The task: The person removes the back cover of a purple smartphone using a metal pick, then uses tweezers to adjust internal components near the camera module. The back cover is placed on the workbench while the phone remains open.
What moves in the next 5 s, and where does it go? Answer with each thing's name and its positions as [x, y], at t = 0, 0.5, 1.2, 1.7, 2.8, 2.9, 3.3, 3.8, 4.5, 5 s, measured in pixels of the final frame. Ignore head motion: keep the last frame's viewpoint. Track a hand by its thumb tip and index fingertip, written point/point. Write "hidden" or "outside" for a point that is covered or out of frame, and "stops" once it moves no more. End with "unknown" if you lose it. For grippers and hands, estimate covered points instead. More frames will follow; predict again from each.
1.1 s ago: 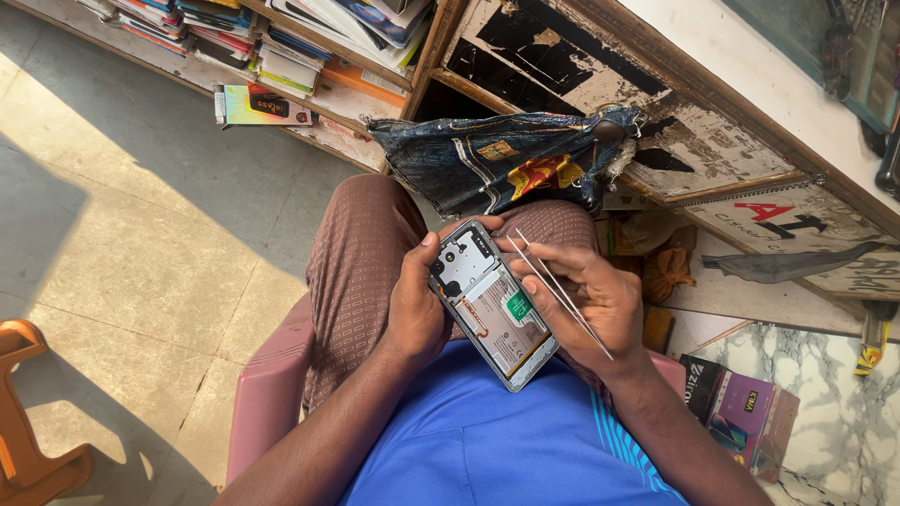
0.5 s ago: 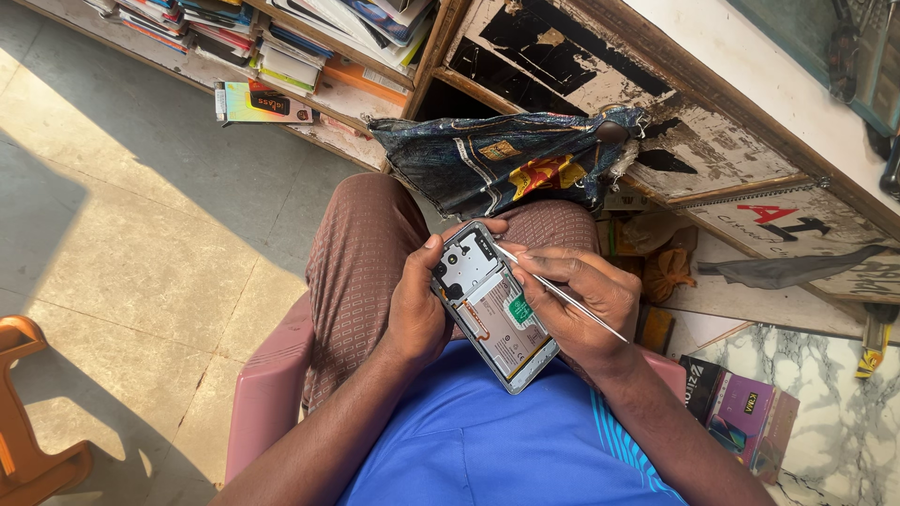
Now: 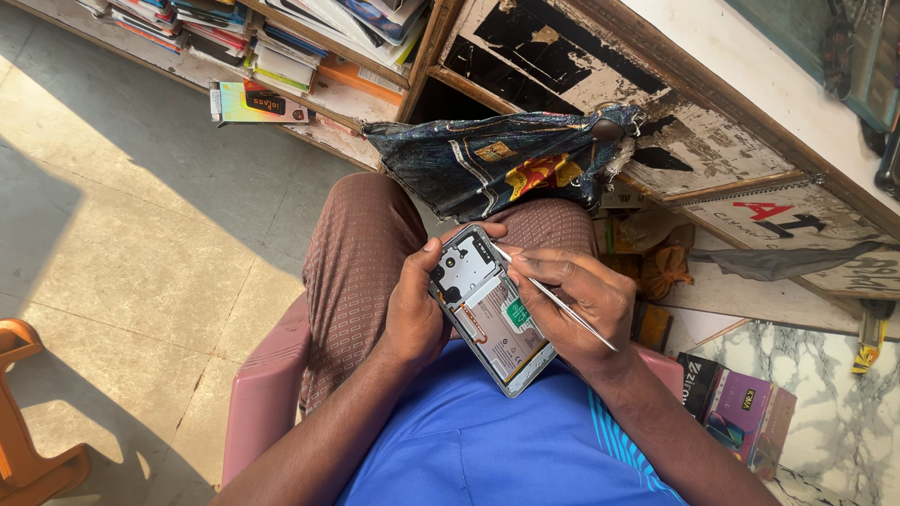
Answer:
smartphone with back cover removed: [491, 309] [489, 311] [492, 312] [486, 309] [491, 314] [491, 313] [495, 317] [481, 307] [464, 280] [531, 322]
metal tweezers: [555, 298] [562, 293] [573, 281] [601, 260] [544, 277] [547, 283] [570, 282] [611, 261] [588, 308] [607, 356]
left hand: [434, 241]/[494, 230] [433, 241]/[496, 229] [431, 233]/[505, 224] [418, 234]/[498, 227] [425, 239]/[490, 245] [429, 241]/[488, 224] [434, 243]/[504, 233] [412, 230]/[486, 227] [376, 222]/[446, 197] [449, 243]/[472, 208]
right hand: [517, 278]/[516, 261] [516, 275]/[519, 261] [533, 263]/[540, 245] [564, 247]/[565, 234] [515, 257]/[513, 210] [514, 263]/[514, 209] [531, 268]/[549, 164] [645, 253]/[558, 242] [559, 309]/[529, 278] [541, 357]/[542, 319]

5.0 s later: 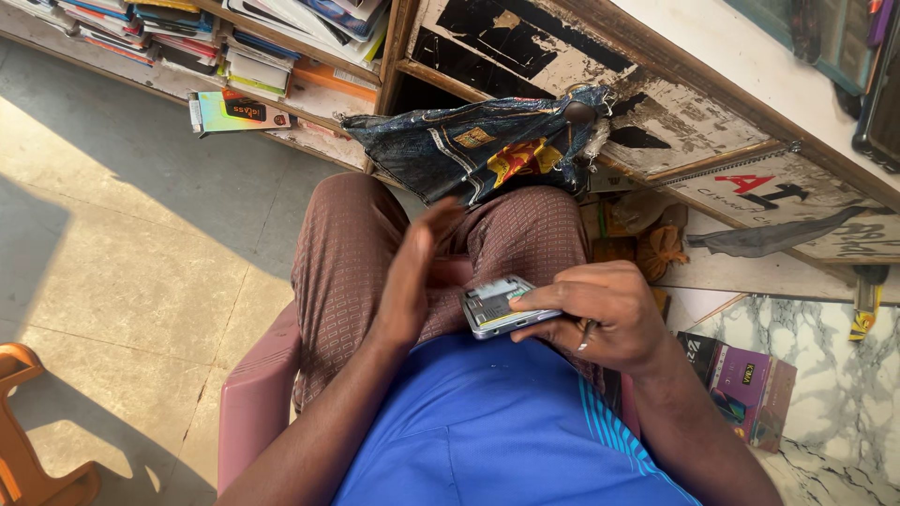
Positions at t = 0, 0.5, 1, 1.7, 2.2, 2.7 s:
smartphone with back cover removed: [509, 306] [475, 312] [463, 306] [450, 275] [476, 299] [483, 300]
metal tweezers: [585, 335] [531, 335] [601, 265] [584, 247] [576, 289] [573, 310]
left hand: [422, 233]/[449, 198] [410, 319]/[510, 300] [406, 310]/[503, 296] [482, 299]/[483, 250] [496, 328]/[504, 277] [497, 326]/[510, 275]
right hand: [522, 340]/[519, 302] [482, 337]/[479, 303] [685, 227]/[593, 263] [565, 247]/[560, 234] [526, 304]/[532, 285] [506, 316]/[521, 293]

